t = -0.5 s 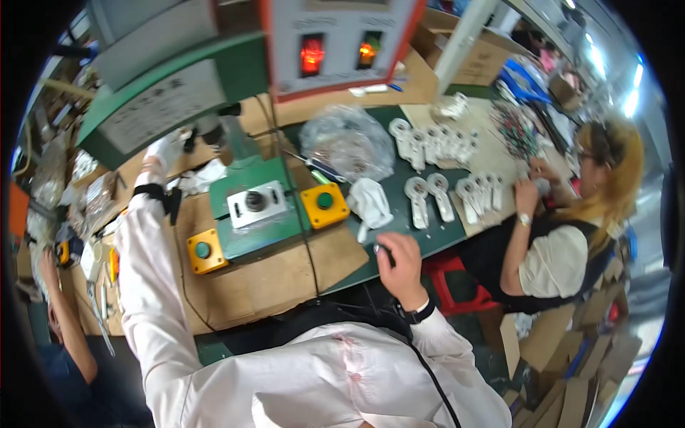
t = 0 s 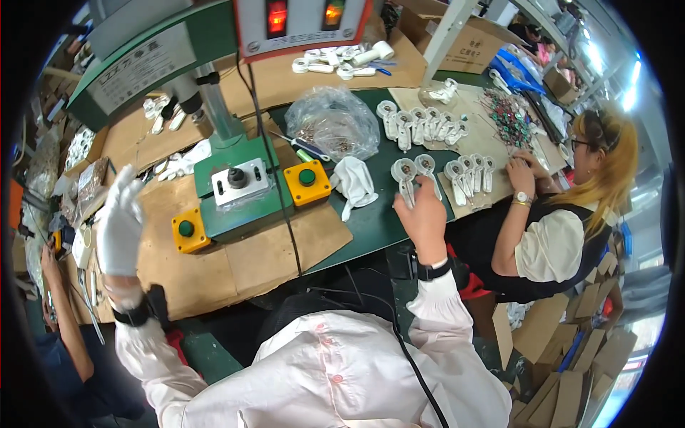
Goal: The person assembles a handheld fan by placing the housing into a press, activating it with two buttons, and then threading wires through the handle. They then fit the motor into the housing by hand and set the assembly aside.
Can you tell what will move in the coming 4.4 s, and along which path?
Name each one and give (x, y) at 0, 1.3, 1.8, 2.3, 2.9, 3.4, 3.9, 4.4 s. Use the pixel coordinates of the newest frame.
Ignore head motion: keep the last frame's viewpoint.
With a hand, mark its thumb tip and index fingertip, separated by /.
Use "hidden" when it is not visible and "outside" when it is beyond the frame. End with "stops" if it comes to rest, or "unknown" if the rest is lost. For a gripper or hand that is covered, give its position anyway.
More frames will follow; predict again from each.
white handheld fan housing: (406, 181) (279, 275) (276, 272) (274, 269) (230, 195) (236, 193) stops
left hand: (126, 196)/(135, 173) (234, 266)/(265, 253) unknown
right hand: (396, 198)/(415, 178) (277, 268)/(260, 257) (274, 265)/(257, 253) (255, 287)/(232, 256) (201, 201)/(186, 170) (270, 212)/(262, 183) (293, 198)/(285, 178) (329, 153)/(330, 150)

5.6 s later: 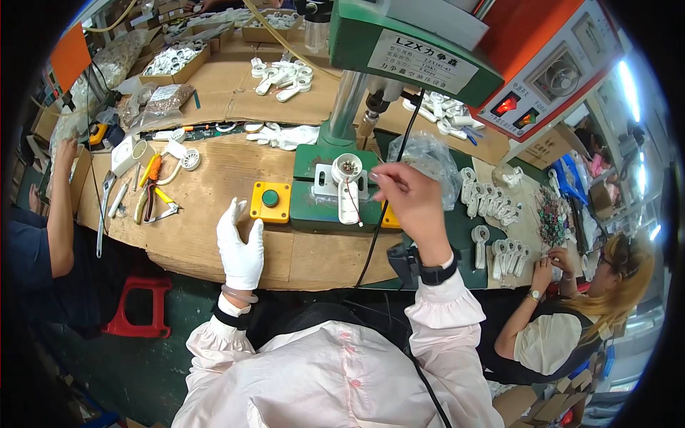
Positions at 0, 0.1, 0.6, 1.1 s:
small metal part: (371, 175) (360, 167) hidden hidden
right hand: (377, 178)/(374, 176) (366, 172)/(365, 170) (345, 162)/(347, 160) (350, 164)/(348, 160)

